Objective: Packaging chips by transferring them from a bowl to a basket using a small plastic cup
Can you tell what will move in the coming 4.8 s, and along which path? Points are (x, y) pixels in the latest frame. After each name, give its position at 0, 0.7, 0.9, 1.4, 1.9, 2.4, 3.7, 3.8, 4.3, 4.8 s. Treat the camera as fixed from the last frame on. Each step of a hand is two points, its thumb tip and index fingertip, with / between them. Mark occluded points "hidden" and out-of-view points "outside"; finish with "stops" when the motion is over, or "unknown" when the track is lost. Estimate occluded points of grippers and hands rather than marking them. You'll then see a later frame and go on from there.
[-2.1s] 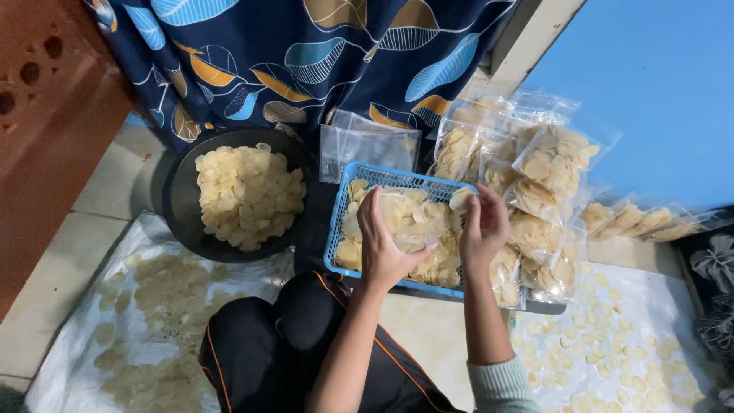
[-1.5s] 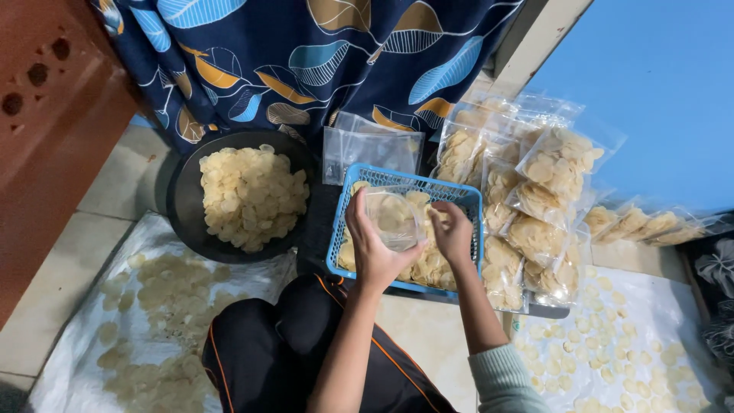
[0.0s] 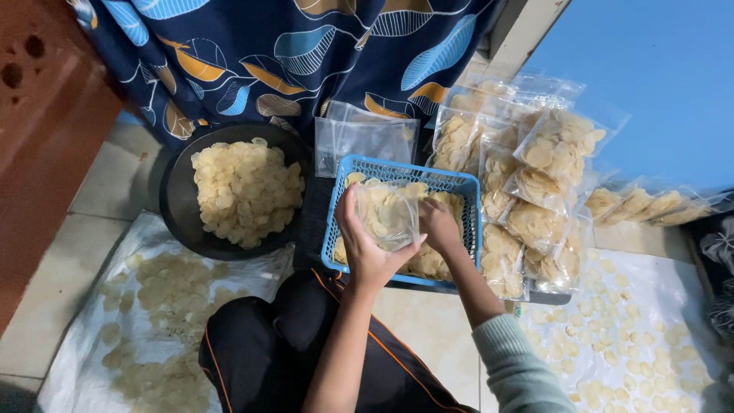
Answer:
left hand: (425, 233)/(356, 187) (427, 233)/(355, 187) (425, 235)/(355, 186) (426, 234)/(362, 186) (433, 235)/(371, 182) (422, 233)/(365, 184) (428, 238)/(370, 188) (427, 236)/(367, 186) (407, 237)/(366, 185) (415, 234)/(364, 185)
right hand: (418, 220)/(417, 205) (419, 226)/(421, 211) (419, 221)/(419, 215) (416, 221)/(419, 215) (434, 191)/(430, 181) (410, 227)/(408, 216) (424, 204)/(410, 197) (445, 200)/(434, 194) (397, 238)/(399, 242) (434, 216)/(433, 207)

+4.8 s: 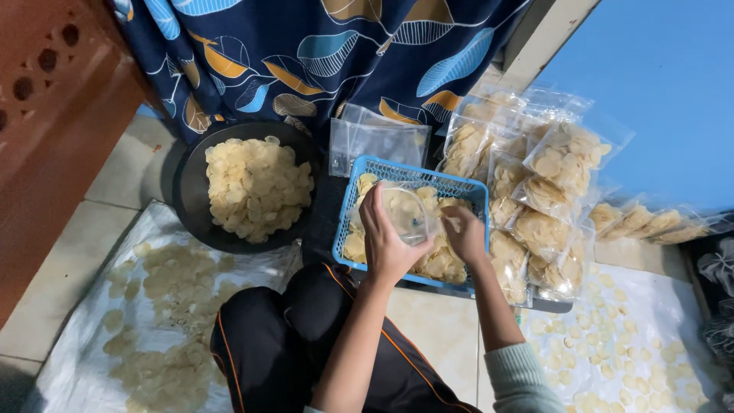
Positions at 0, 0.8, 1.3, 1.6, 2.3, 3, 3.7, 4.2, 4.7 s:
right hand: (443, 219)/(442, 210) (427, 256)/(431, 254) (460, 203)/(472, 191) (471, 205)/(470, 194) (451, 231)/(449, 225) (439, 249)/(440, 254) (430, 241)/(424, 236) (435, 242)/(431, 230) (467, 201)/(473, 199)

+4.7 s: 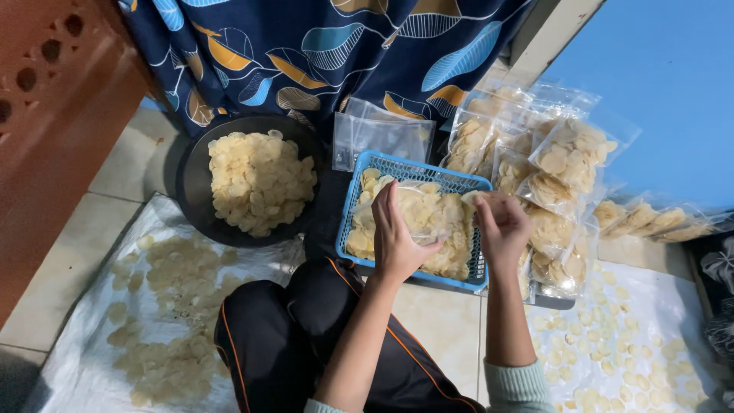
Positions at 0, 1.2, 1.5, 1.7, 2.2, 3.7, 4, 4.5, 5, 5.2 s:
right hand: (475, 197)/(481, 195) (442, 256)/(443, 248) (437, 256)/(442, 255) (421, 248)/(437, 245) (465, 205)/(475, 196) (437, 269)/(443, 265) (453, 247)/(455, 247) (471, 196)/(482, 176) (453, 273)/(450, 259) (454, 268)/(455, 261)

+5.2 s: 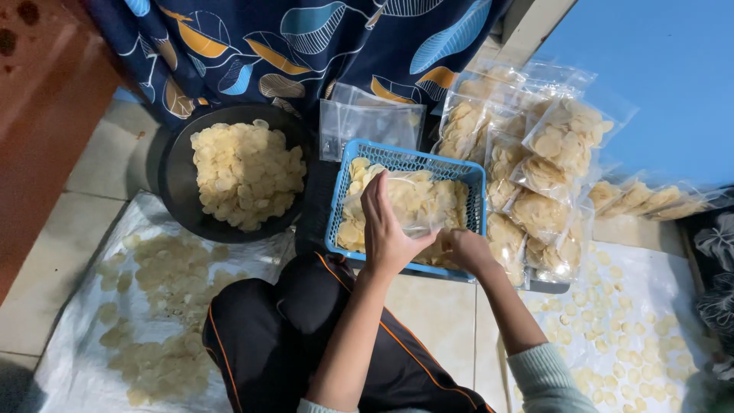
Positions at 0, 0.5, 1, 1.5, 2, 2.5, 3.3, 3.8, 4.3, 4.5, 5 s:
right hand: (447, 258)/(448, 250) (454, 222)/(452, 217) (441, 196)/(438, 193) (441, 258)/(440, 242) (440, 234)/(445, 230) (476, 197)/(479, 195) (434, 240)/(438, 238) (417, 249)/(435, 245) (449, 221)/(449, 215) (449, 228)/(456, 230) (450, 200)/(452, 194)

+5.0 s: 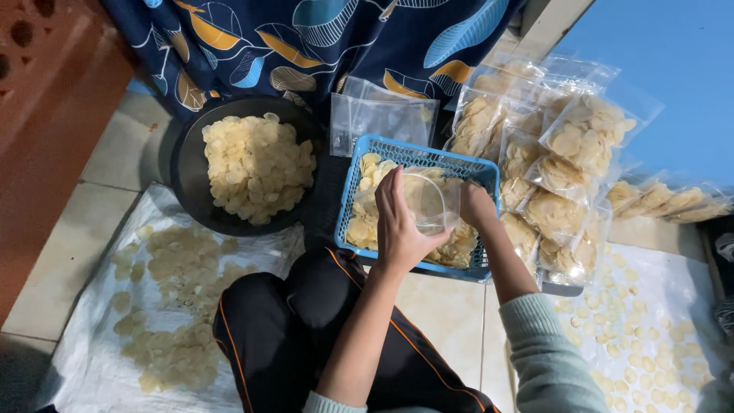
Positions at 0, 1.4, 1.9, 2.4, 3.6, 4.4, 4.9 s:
clear plastic zip bag: (424, 201) (405, 198) (395, 202) (406, 202) stops
left hand: (449, 225)/(403, 168) (439, 219)/(380, 165) (435, 221)/(368, 170) (444, 226)/(379, 169) (439, 230)/(391, 167) (439, 231)/(386, 169) (439, 228)/(384, 166)
right hand: (463, 197)/(465, 191) (411, 229)/(407, 214) (418, 219)/(422, 220) (430, 208)/(433, 206) (449, 188)/(444, 187) (455, 200)/(451, 197) (438, 225)/(437, 221)

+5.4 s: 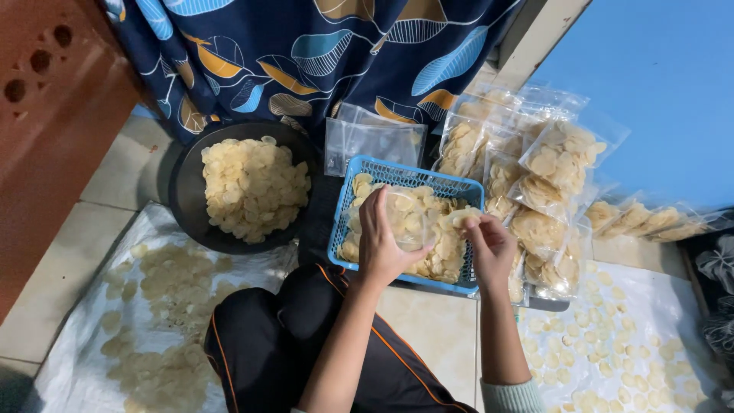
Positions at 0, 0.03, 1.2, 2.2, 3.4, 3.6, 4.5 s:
right hand: (468, 219)/(468, 218) (470, 217)/(471, 217) (429, 251)/(434, 246) (438, 203)/(439, 193) (424, 251)/(429, 243) (432, 254)/(438, 251) (440, 247)/(438, 237)

